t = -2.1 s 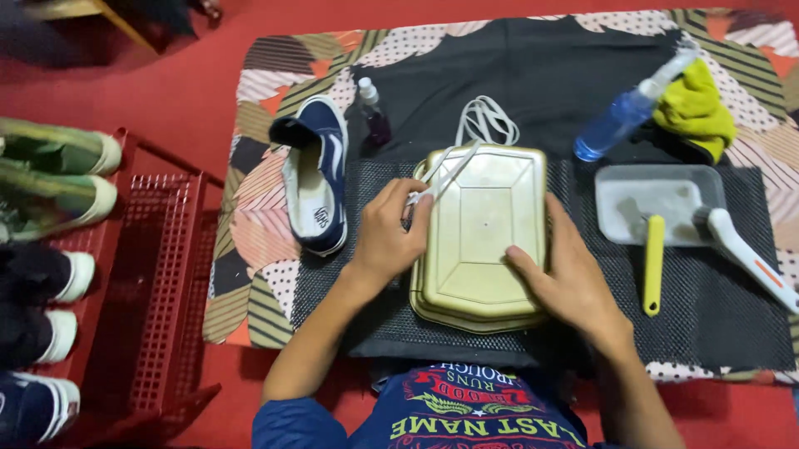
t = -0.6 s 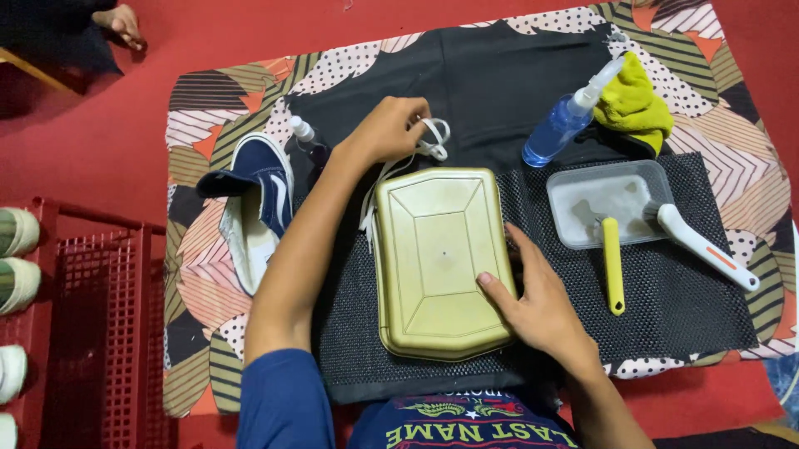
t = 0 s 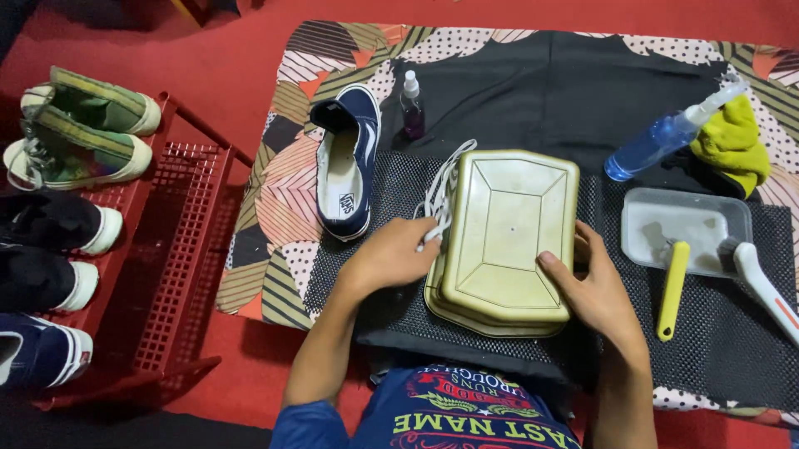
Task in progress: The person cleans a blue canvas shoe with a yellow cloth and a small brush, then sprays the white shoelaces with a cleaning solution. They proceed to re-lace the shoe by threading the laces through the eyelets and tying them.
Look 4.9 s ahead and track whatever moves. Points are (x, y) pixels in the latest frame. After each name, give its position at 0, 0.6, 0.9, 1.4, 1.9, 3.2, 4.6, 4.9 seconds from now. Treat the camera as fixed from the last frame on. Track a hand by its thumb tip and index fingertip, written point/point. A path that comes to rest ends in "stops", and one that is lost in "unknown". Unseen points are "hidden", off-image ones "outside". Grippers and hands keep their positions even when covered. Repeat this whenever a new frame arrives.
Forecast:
olive-green plastic tub: (507, 239) (520, 208) (531, 123) (542, 81) (544, 79) (531, 96) stops
white shoelace: (441, 197) (447, 161) (456, 94) (472, 62) (475, 93) (461, 264) (452, 268) (461, 253)
left hand: (435, 245)/(433, 244) (462, 194)/(455, 203) (473, 116)/(465, 129) (489, 64)/(477, 81) (487, 107)/(470, 126) (402, 224)/(410, 208) (316, 166)/(311, 161) (338, 182)/(339, 178)
right hand: (534, 251)/(572, 223) (547, 231)/(584, 191) (561, 126)/(599, 100) (577, 58)/(594, 59) (496, 154)/(566, 80) (499, 251)/(496, 264) (451, 258)/(465, 223) (470, 221)/(469, 207)

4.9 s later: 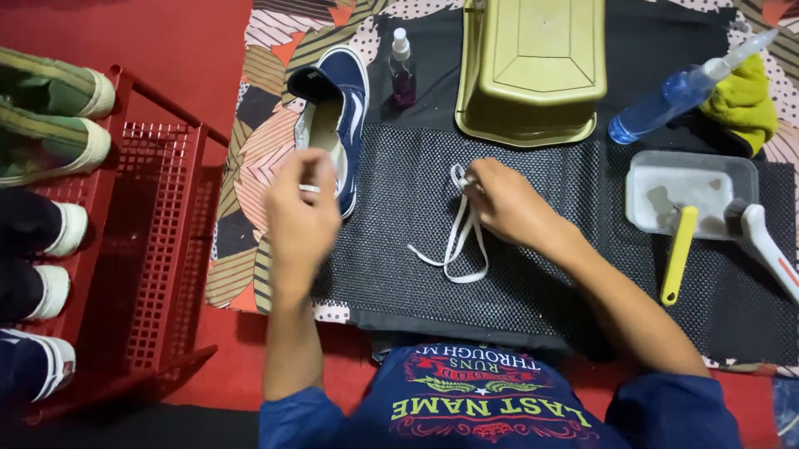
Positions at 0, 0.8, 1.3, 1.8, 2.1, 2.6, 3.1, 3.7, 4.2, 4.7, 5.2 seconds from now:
white shoelace: (462, 231) (403, 209) (408, 214) (407, 211) (406, 211) (400, 209) (399, 202) (425, 187) (418, 180) (427, 190) (398, 208)
small purple spray bottle: (402, 70) (402, 70) (402, 70) (402, 70) (402, 70) (397, 54) (503, 185) (486, 221) (511, 233) (510, 199) (471, 127)
left hand: (331, 162)/(331, 157) (399, 175)/(409, 180) (410, 181)/(419, 186) (404, 178)/(415, 184) (399, 177)/(412, 182) (390, 182)/(403, 185) (374, 166)/(405, 162) (383, 143)/(436, 146) (374, 135)/(426, 135) (402, 160)/(440, 158) (374, 179)/(406, 175)
right hand: (471, 197)/(469, 182) (484, 158)/(487, 136) (475, 166)/(453, 111) (466, 160)/(459, 122) (423, 128)/(425, 83) (377, 74)/(391, 64) (491, 216)/(496, 130) (467, 231)/(474, 187) (485, 247)/(498, 198) (482, 215)/(499, 156) (435, 154)/(454, 84)

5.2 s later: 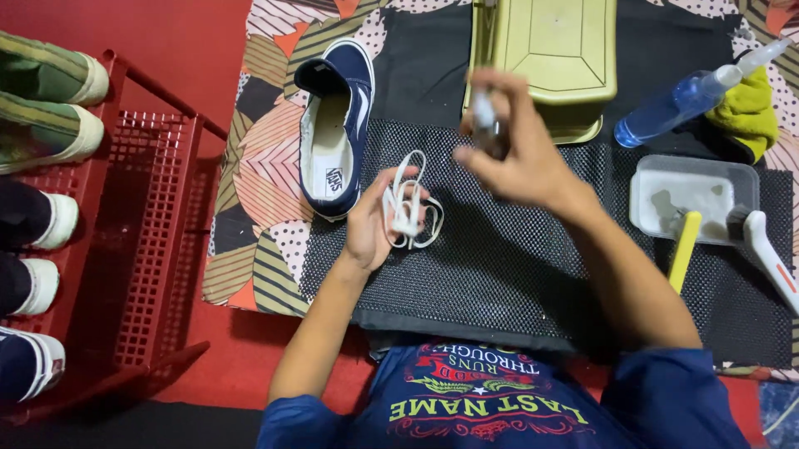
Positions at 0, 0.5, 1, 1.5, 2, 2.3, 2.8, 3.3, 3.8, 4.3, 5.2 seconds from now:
white shoelace: (409, 206) (394, 214) (398, 202) (531, 252) (565, 259) (559, 253) (632, 234) (599, 254) (707, 223) (663, 244) (663, 244)
small purple spray bottle: (487, 125) (402, 43) (402, 58) stops
navy blue canvas shoe: (337, 128) (337, 128) (337, 128) (337, 128) (329, 135) (348, 156) (500, 215) (499, 233) (503, 235) (503, 235) (516, 159)
left hand: (385, 176)/(418, 172) (392, 185)/(402, 188) (377, 180)/(408, 160) (328, 144)/(269, 102) (297, 133)/(291, 117) (308, 155)/(305, 137) (468, 234)/(465, 211) (470, 257)/(467, 234) (483, 254)/(470, 236) (485, 251)/(495, 194) (510, 255)/(452, 124)
right hand: (454, 152)/(477, 81) (388, 63)/(392, 1) (412, 165)/(425, 109) (518, 253)/(510, 247) (531, 239)/(531, 244) (520, 239)/(522, 239) (519, 269)/(565, 216) (531, 281)/(549, 256) (606, 230)/(633, 213) (535, 249)/(554, 202) (565, 229)/(565, 198)

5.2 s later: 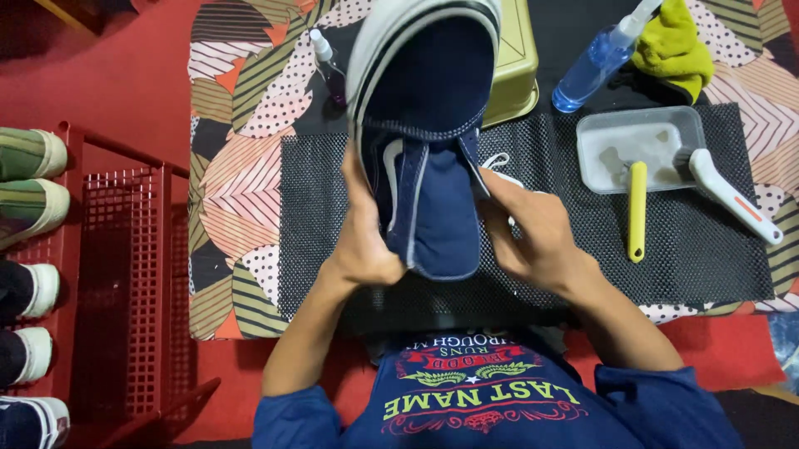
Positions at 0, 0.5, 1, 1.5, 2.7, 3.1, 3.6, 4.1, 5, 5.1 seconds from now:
navy blue canvas shoe: (424, 143) (496, 202) (440, 138) (442, 171) (445, 192) (437, 184) stops
left hand: (438, 235)/(354, 122) (413, 216)/(413, 211) (427, 208)/(392, 137) (430, 194)/(412, 172) (423, 211)/(413, 185) (423, 212)/(406, 181) (428, 201)/(406, 187) (431, 196)/(415, 187) (408, 196)/(401, 181) (405, 198)/(398, 180)
right hand: (489, 200)/(474, 171) (497, 185)/(493, 177) (507, 181)/(494, 165) (470, 269)/(456, 261) (470, 288)/(458, 262) (477, 255)/(466, 246) (456, 214)/(449, 212) (457, 218)/(453, 221) (503, 357)/(544, 337) (510, 311)/(525, 312)

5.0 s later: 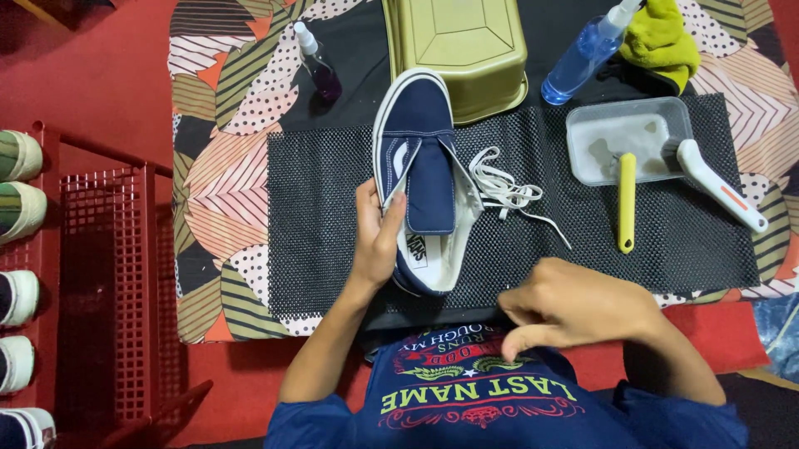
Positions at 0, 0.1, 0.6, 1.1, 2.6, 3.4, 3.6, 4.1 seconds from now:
white shoelace: (504, 190) (504, 190) (504, 190) (504, 190) (538, 173) (521, 184) stops
navy blue canvas shoe: (424, 182) (421, 180) (431, 201) (428, 213) stops
left hand: (398, 193)/(390, 177) (395, 195)/(387, 177) (413, 216)/(406, 196) (425, 217)/(413, 201) (403, 248)/(407, 217) (416, 241)/(407, 216) stops
right hand: (496, 353)/(536, 331) (502, 306)/(517, 307) (462, 231)/(457, 209) (453, 234)/(446, 219) (552, 164)/(554, 159) (517, 204)/(525, 199) (512, 201)/(522, 193) (520, 195)/(528, 169)

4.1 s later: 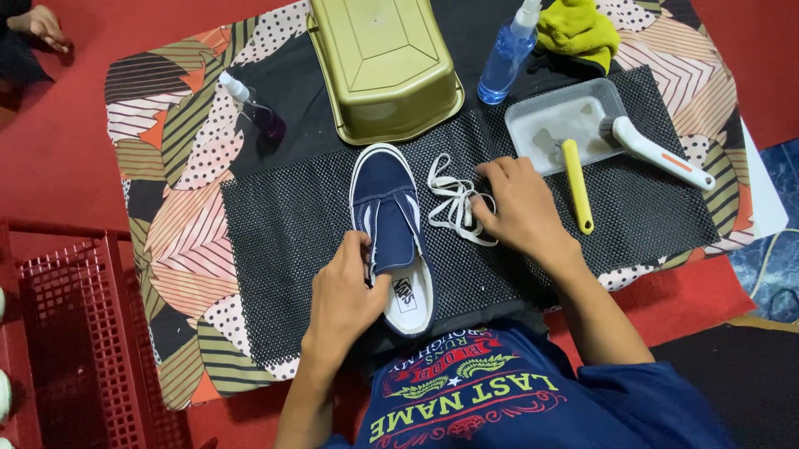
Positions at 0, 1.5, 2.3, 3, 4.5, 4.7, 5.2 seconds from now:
white shoelace: (458, 202) (455, 197) (464, 198) (452, 186) (436, 204) (433, 203) (438, 208)
left hand: (379, 270)/(366, 246) (429, 196)/(428, 170) (446, 194)/(449, 156) (428, 146)/(431, 145) (370, 214)/(354, 207) (382, 223)/(355, 210) (384, 226)/(350, 207)
right hand: (476, 201)/(478, 174) (465, 182)/(469, 174) (485, 153)/(494, 144) (465, 165)/(486, 124) (362, 171)/(364, 168) (360, 189)/(367, 186) (370, 196)/(370, 192)

